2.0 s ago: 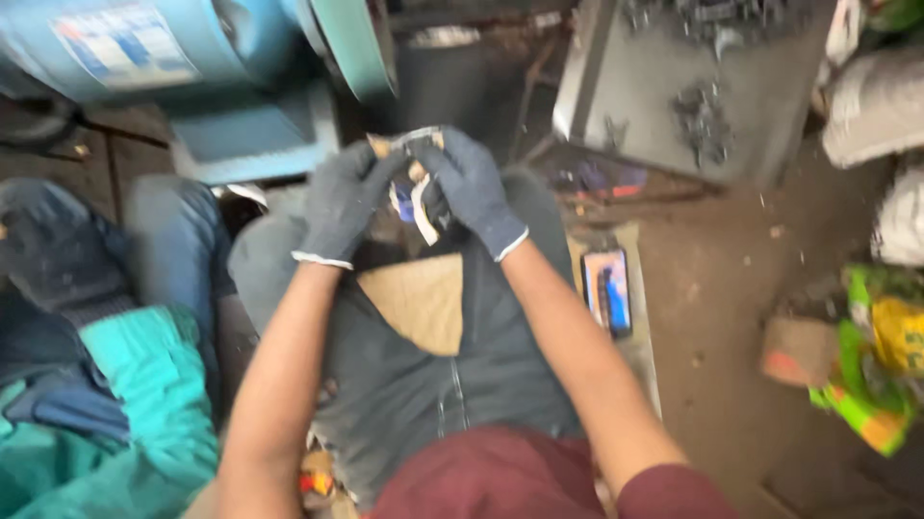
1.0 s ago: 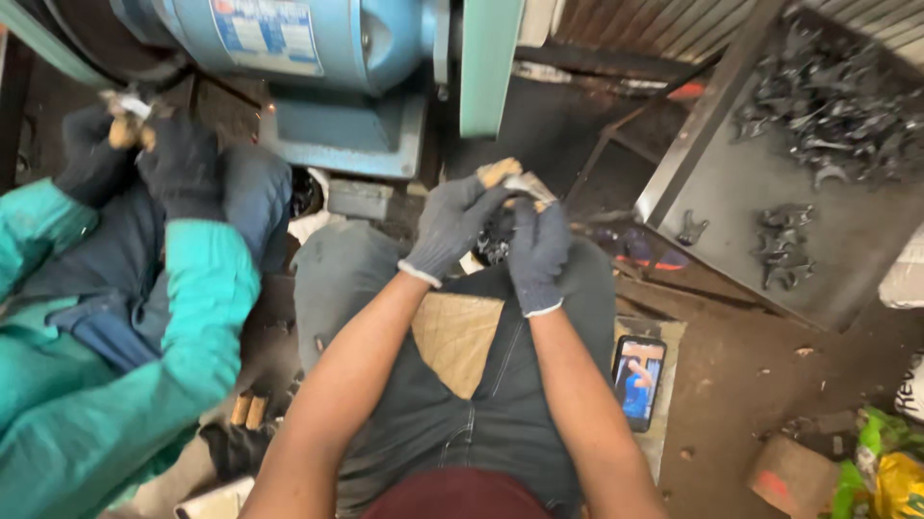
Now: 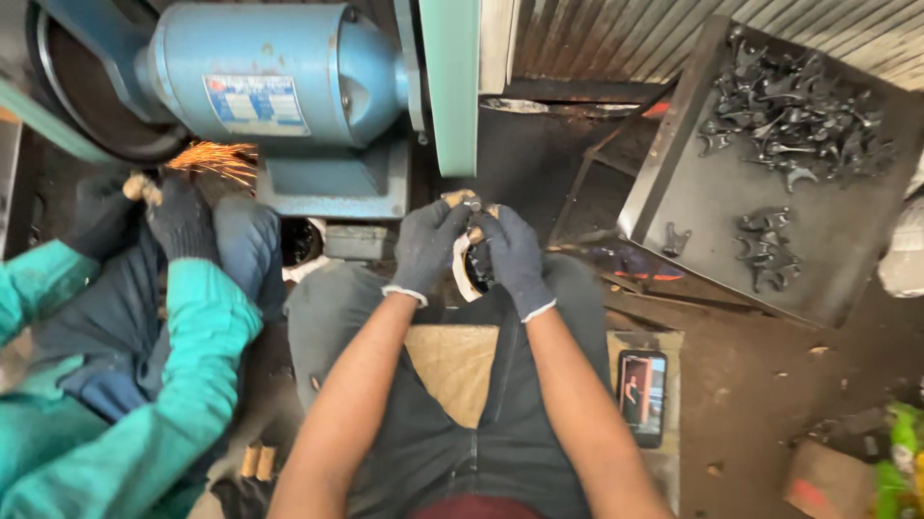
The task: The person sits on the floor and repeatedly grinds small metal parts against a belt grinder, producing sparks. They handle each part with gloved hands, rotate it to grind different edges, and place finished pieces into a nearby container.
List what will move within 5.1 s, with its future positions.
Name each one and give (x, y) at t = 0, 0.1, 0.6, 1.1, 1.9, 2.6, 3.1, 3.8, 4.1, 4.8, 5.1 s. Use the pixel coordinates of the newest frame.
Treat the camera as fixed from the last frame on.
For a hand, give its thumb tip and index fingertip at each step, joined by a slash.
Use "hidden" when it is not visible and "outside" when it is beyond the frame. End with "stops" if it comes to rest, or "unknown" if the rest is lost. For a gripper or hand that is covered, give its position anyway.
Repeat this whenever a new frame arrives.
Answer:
small metal shift fork: (474, 205) (467, 191) (472, 199) (479, 206) (464, 221) (466, 192) (477, 196) (476, 221) (477, 224) (470, 196) (470, 195)
left hand: (464, 205)/(468, 202) (459, 200)/(466, 201) (473, 199)/(466, 217) (469, 220)/(466, 205) (450, 219)/(448, 196) (458, 201)/(450, 212) (473, 203)/(469, 217) (460, 226)/(452, 230) (465, 229)/(475, 230) (461, 197)/(466, 202) (455, 204)/(455, 204)
right hand: (485, 214)/(485, 210) (479, 204)/(478, 203) (487, 211)/(484, 214) (480, 216)/(480, 214) (465, 235)/(482, 228) (476, 200)/(473, 201) (493, 193)/(489, 191) (466, 248)/(473, 213) (472, 255)/(466, 211) (465, 215)/(457, 195) (464, 216)/(458, 193)

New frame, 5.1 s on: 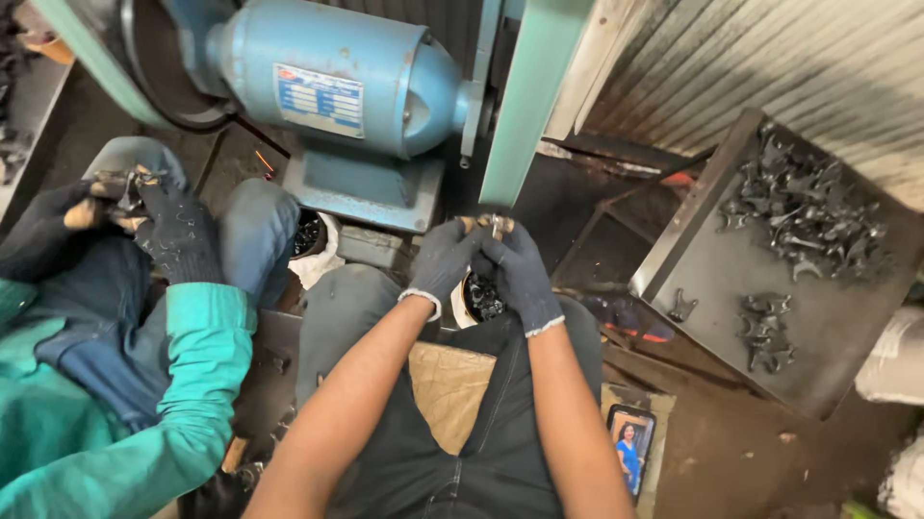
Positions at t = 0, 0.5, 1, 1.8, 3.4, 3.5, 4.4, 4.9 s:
small metal shift fork: (495, 225) (497, 250) (495, 220) (520, 206) hidden hidden hidden hidden
small metal shift fork: hidden hidden hidden hidden (510, 233) (494, 247) (514, 236) (528, 222)
left hand: (481, 230)/(478, 231) (489, 245)/(484, 260) (484, 229)/(490, 236) (509, 227)/(518, 224) (485, 248)/(489, 235) (478, 238)/(477, 243) (502, 237)/(493, 233) (512, 225)/(496, 236)
right hand: (486, 244)/(484, 220) (485, 273)/(486, 235) (483, 231)/(479, 220) (526, 202)/(530, 189) (513, 242)/(510, 236) (504, 243)/(498, 239) (515, 244)/(509, 235) (528, 232)/(526, 222)

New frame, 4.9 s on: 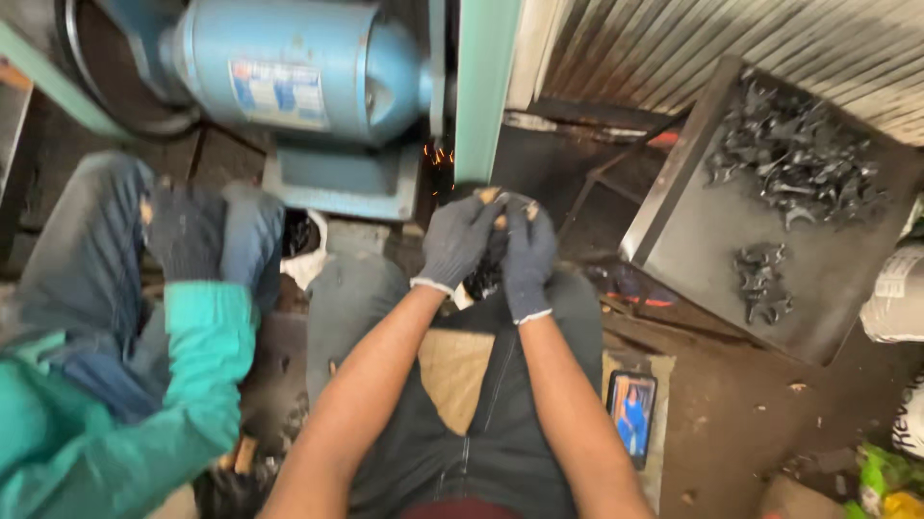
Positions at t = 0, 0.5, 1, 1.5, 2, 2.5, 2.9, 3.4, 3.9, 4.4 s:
small metal shift fork: (513, 200) (480, 213) (482, 207) (487, 212) (462, 207) (485, 204) (498, 204) (472, 231) (466, 224) (484, 208)
left hand: (496, 205)/(482, 218) (474, 213)/(474, 214) (474, 209)/(467, 225) (475, 225)/(465, 221) (458, 210)/(449, 217) (475, 209)/(465, 218) (493, 210)/(487, 224) (462, 232)/(456, 236) (454, 219)/(463, 227) (477, 212)/(478, 215)
right hand: (513, 211)/(511, 201) (489, 221)/(489, 217) (490, 218)/(486, 220) (492, 217)/(484, 218) (476, 215)/(473, 215) (496, 205)/(489, 210) (510, 197)/(508, 198) (461, 257)/(479, 238) (459, 230)/(452, 216) (475, 227)/(467, 203)

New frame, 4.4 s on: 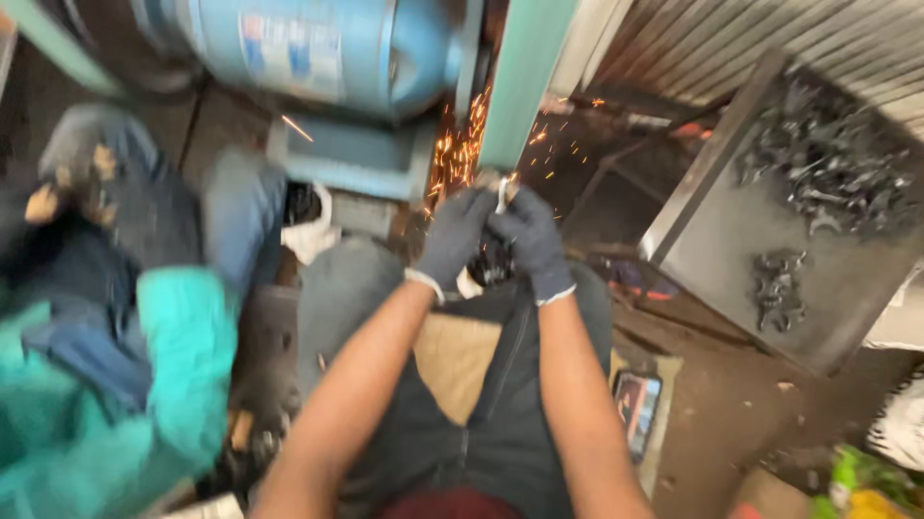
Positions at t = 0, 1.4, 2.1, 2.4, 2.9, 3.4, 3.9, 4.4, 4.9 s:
small metal shift fork: (501, 193) (494, 184) (523, 164) (509, 179) hidden hidden hidden hidden hidden
small bunch of dark metal forks: (780, 290) (780, 290) (780, 290) (780, 290) (785, 272) (770, 306) (784, 308) (713, 273) (710, 273)
left hand: (494, 197)/(493, 199) (482, 192)/(490, 192) (503, 197)/(506, 199) (501, 206)/(507, 199) (532, 290)/(528, 287) (534, 312)/(537, 287) (531, 317)/(539, 287) (543, 309)/(544, 286) (532, 321)/(536, 286)
right hand: (491, 213)/(484, 186) (481, 193)/(478, 181) (522, 171)/(530, 153) (528, 178)/(539, 164) (772, 271)/(793, 265) (653, 343)/(702, 324) (778, 312)/(824, 315) (706, 274)/(742, 254) (649, 367)/(693, 325)

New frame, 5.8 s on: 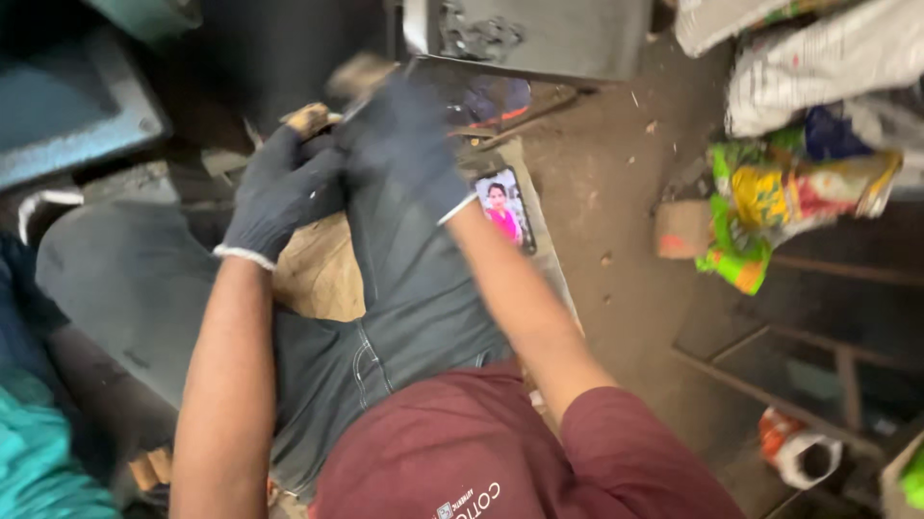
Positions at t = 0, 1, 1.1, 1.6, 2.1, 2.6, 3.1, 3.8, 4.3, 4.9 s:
small metal shift fork: (344, 112) (237, 99) (216, 86) (265, 41) (218, 69) (257, 73) (204, 70) (237, 56) (238, 90) (209, 68)
left hand: (335, 157)/(322, 130) (218, 94)/(216, 108) (193, 89)/(199, 103) (241, 60)/(251, 72) (198, 76)/(208, 96) (253, 89)/(236, 112) (200, 71)/(216, 74) (228, 67)/(234, 83) (213, 99)/(207, 90) (205, 83)/(208, 94)
right hand: (382, 125)/(395, 105) (238, 92)/(236, 94) (222, 91)/(227, 97) (274, 56)/(270, 50) (234, 77)/(231, 78) (276, 81)/(269, 62) (234, 79)/(234, 77) (256, 72)/(256, 79) (254, 97)/(242, 93) (228, 71)/(228, 68)

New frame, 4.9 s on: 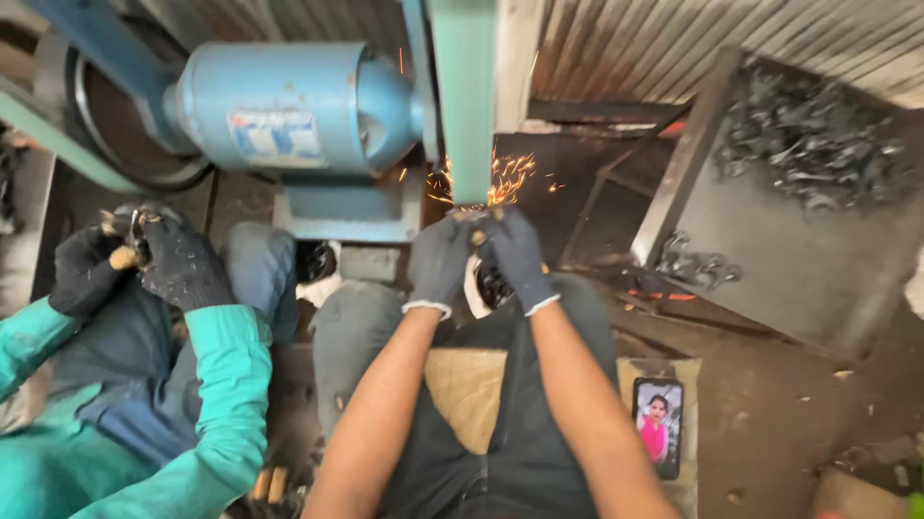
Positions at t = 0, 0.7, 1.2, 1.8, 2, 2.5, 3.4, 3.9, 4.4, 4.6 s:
small metal shift fork: (475, 213) (514, 211) (488, 263) (477, 220) (480, 216) (478, 217) (483, 219) (497, 229) (502, 219) (505, 200)
left hand: (468, 224)/(463, 227) (506, 218)/(497, 226) (479, 254)/(481, 255) (466, 231)/(473, 235) (470, 223)/(475, 230) (466, 223)/(464, 225) (471, 230)/(481, 234) (486, 237)/(485, 243) (491, 233)/(490, 241) (491, 226)/(504, 221)
right hand: (487, 220)/(486, 216) (525, 218)/(519, 211) (481, 280)/(480, 243) (471, 227)/(462, 221) (478, 224)/(469, 213) (471, 232)/(463, 215) (477, 223)/(471, 217) (489, 249)/(493, 216) (506, 212)/(512, 195) (509, 191)/(513, 182)

